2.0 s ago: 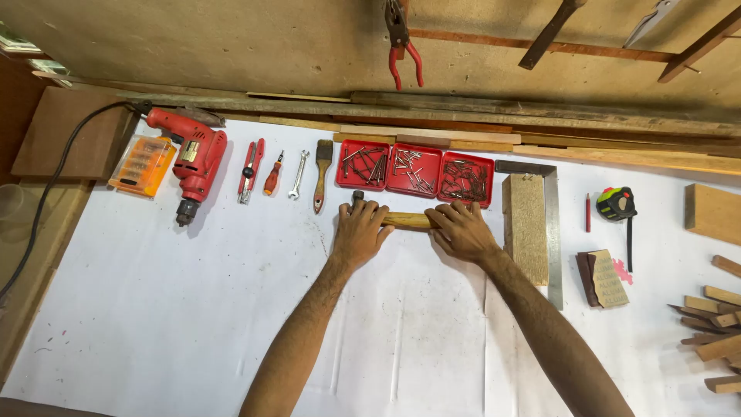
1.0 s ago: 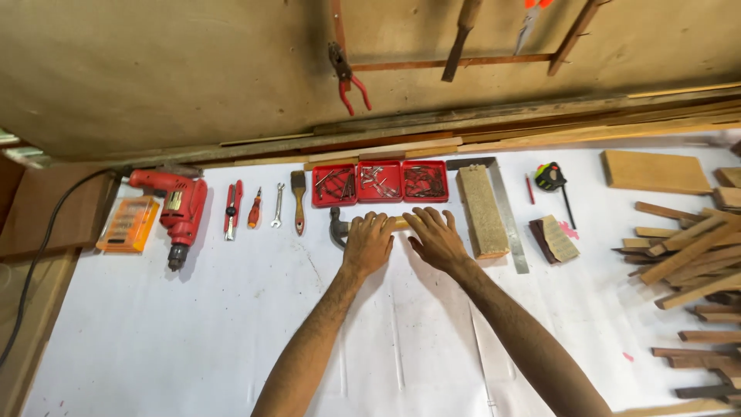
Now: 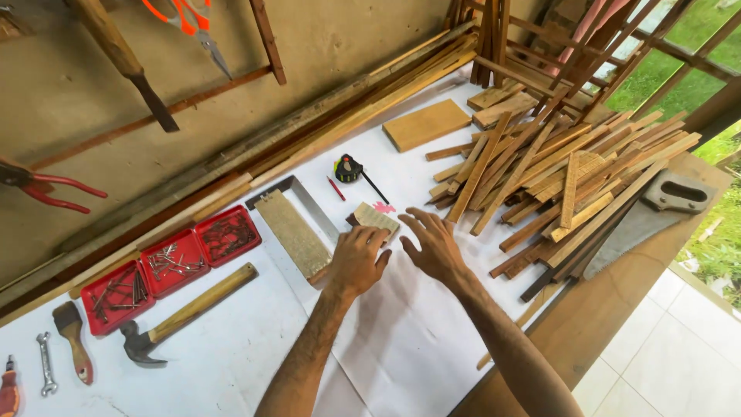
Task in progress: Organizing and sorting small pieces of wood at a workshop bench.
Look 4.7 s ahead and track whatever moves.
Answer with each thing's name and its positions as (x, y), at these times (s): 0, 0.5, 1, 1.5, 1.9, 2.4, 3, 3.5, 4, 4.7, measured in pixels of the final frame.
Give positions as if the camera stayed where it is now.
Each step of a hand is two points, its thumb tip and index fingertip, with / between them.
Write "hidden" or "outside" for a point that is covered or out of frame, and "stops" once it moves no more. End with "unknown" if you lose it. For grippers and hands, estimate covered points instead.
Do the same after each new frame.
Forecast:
short light wooden slat: (570, 189) (570, 189) (570, 189) (570, 189) (570, 189) (589, 186) (592, 164) stops
long reddish wooden strip: (515, 145) (515, 145) (515, 145) (515, 145) (525, 124) (530, 124) (522, 119) stops
left hand: (387, 253)/(386, 233) (439, 237)/(438, 217) (498, 164)/(491, 145) (493, 163)/(477, 149) (529, 176)/(520, 154) (522, 179)/(528, 149) (507, 157)/(511, 146) (499, 161)/(506, 148) (502, 164)/(506, 150) (499, 171)/(500, 155)
right hand: (403, 241)/(399, 217) (465, 214)/(460, 191) (514, 152)/(512, 136) (520, 154)/(509, 147) (551, 163)/(548, 149) (546, 164)/(541, 151) (540, 168)/(527, 147) (542, 170)/(535, 164) (551, 171)/(535, 149) (547, 170)/(532, 144)

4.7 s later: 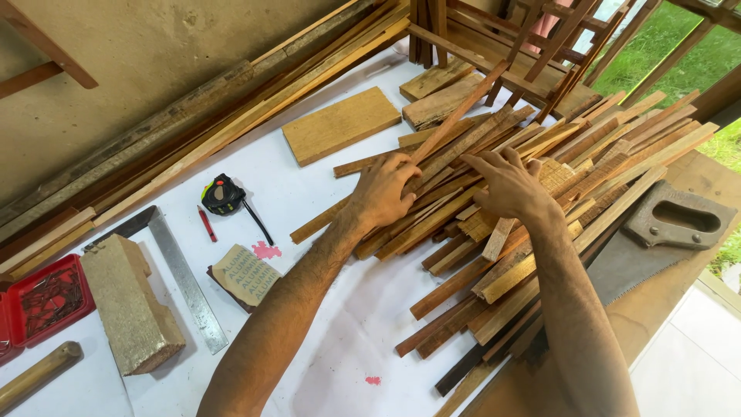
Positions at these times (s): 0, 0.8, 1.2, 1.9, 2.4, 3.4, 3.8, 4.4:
short light wooden slat: (502, 229) (502, 229) (502, 229) (538, 206) (538, 169) stops
long reddish wooden strip: (446, 125) (453, 128) (462, 129) (453, 147) (453, 147) (453, 147) (458, 135) (447, 135)
left hand: (413, 199)/(415, 175) (428, 201)/(424, 167) (444, 211)/(438, 187) (442, 225)/(434, 209) (443, 236)/(442, 203) (451, 211)/(447, 201) (438, 207)/(429, 184) (415, 203)/(410, 179)
right hand: (483, 196)/(464, 157) (497, 192)/(479, 181) (488, 180)/(479, 172) (452, 231)/(450, 199) (458, 230)/(451, 203) (464, 202)/(453, 184) (458, 201)/(446, 183) (466, 200)/(451, 178)

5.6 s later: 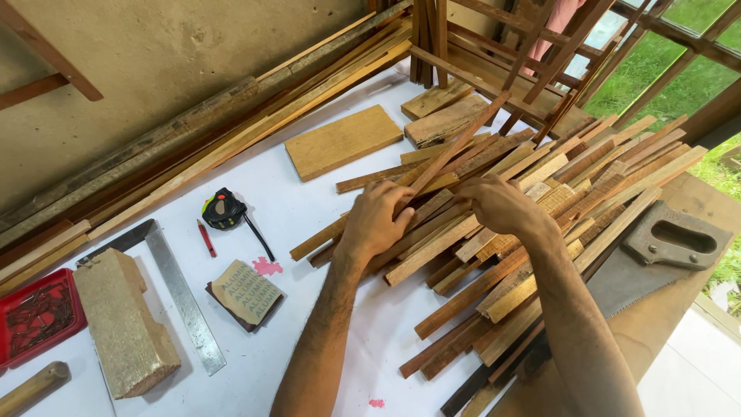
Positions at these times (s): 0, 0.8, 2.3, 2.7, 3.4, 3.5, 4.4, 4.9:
long brown wooden strip: (380, 177) (380, 177) (387, 182) (395, 183) (407, 180) (410, 181) (310, 239) (110, 381)
left hand: (414, 215)/(411, 195) (421, 232)/(415, 210) (369, 195)/(367, 181) (384, 189)/(379, 184) (372, 204)/(359, 208) (368, 211)/(354, 214) (217, 395)/(230, 384) outside
right hand: (477, 201)/(453, 204) (461, 195)/(436, 171) (401, 179)/(398, 172) (407, 183)/(406, 177) (403, 193)/(403, 175) (402, 197)/(402, 174) (281, 337)/(255, 308) outside

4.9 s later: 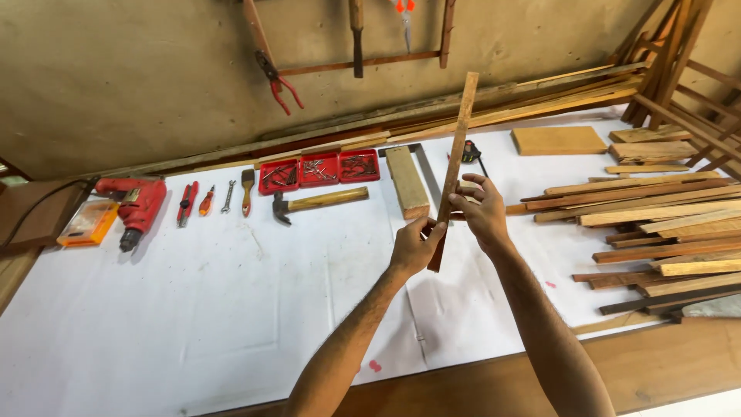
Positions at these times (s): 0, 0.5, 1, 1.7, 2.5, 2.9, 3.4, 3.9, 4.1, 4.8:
long brown wooden strip: (454, 170) (381, 216) (389, 246) (395, 250) (395, 250) (388, 236) stops
left hand: (444, 225)/(440, 230) (377, 267)/(372, 266) (383, 287)/(375, 286) (389, 283)/(382, 261) (390, 281)/(386, 260) (415, 271)/(416, 258) (478, 258)/(476, 248) (580, 210)/(579, 200) (609, 194)/(610, 186) (627, 180)/(624, 177)
right hand: (453, 195)/(463, 176) (377, 236)/(379, 219) (386, 263)/(385, 246) (389, 264)/(391, 256) (394, 266)/(393, 257) (434, 260)/(433, 248) (511, 262)/(510, 251) (590, 220)/(588, 206) (609, 200)/(610, 191) (656, 182)/(653, 176)

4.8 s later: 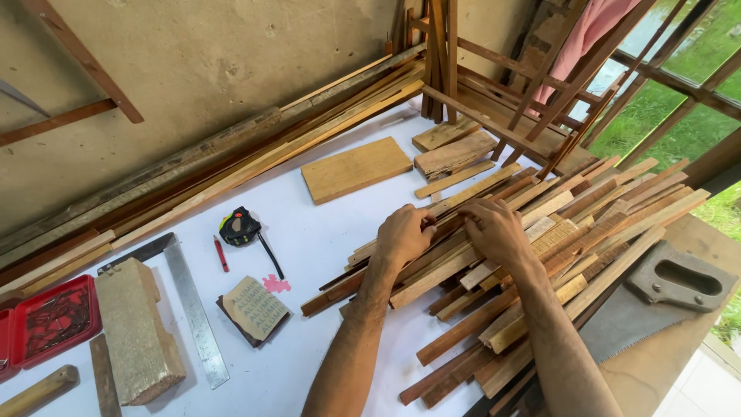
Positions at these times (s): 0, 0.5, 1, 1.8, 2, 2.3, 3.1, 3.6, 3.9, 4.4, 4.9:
short light wooden slat: (509, 251) (509, 251) (509, 251) (509, 251) (509, 251) (505, 255) (498, 209) (496, 205) (503, 196) stops
long pale wooden batten: (463, 256) (463, 256) (477, 253) (499, 216) (510, 221) (522, 221) (522, 221) (522, 221) (522, 221) (536, 230) (526, 239)
left hand: (435, 230)/(431, 223) (441, 240)/(435, 230) (449, 226)/(448, 216) (450, 238)/(445, 222) (455, 245)/(451, 232) (447, 243)/(440, 223) (442, 228)/(444, 216) (476, 271)/(464, 243) (486, 267)/(474, 246) (483, 254)/(474, 242) (481, 265)/(472, 252)
right hand: (466, 221)/(462, 210) (474, 218)/(474, 205) (504, 231)/(496, 226) (513, 217)/(506, 205) (527, 214)/(530, 201) (546, 251)/(512, 233) (518, 206)/(509, 199) (516, 211)/(507, 206) (518, 244)/(506, 214) (516, 225)/(507, 206) (535, 241)/(509, 216)

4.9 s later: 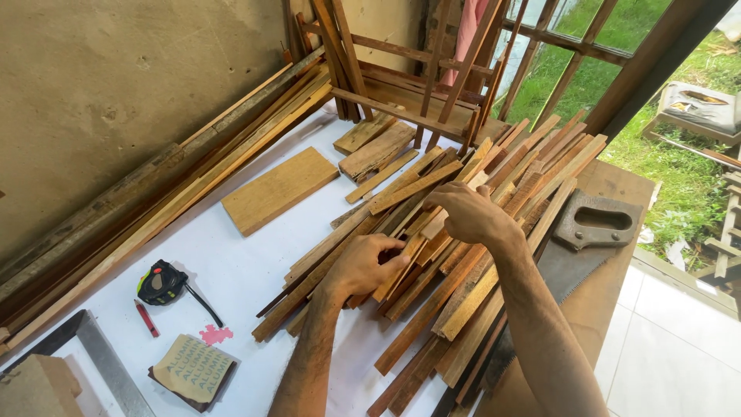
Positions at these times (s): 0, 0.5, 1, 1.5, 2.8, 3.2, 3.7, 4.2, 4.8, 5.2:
short light wooden slat: (416, 186) (416, 186) (416, 186) (416, 186) (416, 186) (416, 186) (418, 195) (405, 210) (353, 225) (252, 336)
long pale wooden batten: (431, 228) (437, 229) (436, 242) (436, 252) stops
left hand: (408, 260)/(400, 247) (399, 259)/(400, 247) (402, 255)/(396, 240) (385, 253)/(380, 222) (376, 228)/(370, 217) (370, 249)/(359, 222) (376, 252)/(371, 236) (384, 232)/(377, 226) (323, 229)/(314, 230) (225, 313)/(225, 303)
right hand: (456, 222)/(428, 203) (426, 250)/(422, 227) (429, 225)/(424, 224) (432, 225)/(432, 228) (419, 213)/(405, 208) (426, 213)/(403, 195) (418, 216)/(401, 195) (404, 213)/(399, 206) (392, 222)/(391, 197) (302, 341)/(301, 301)

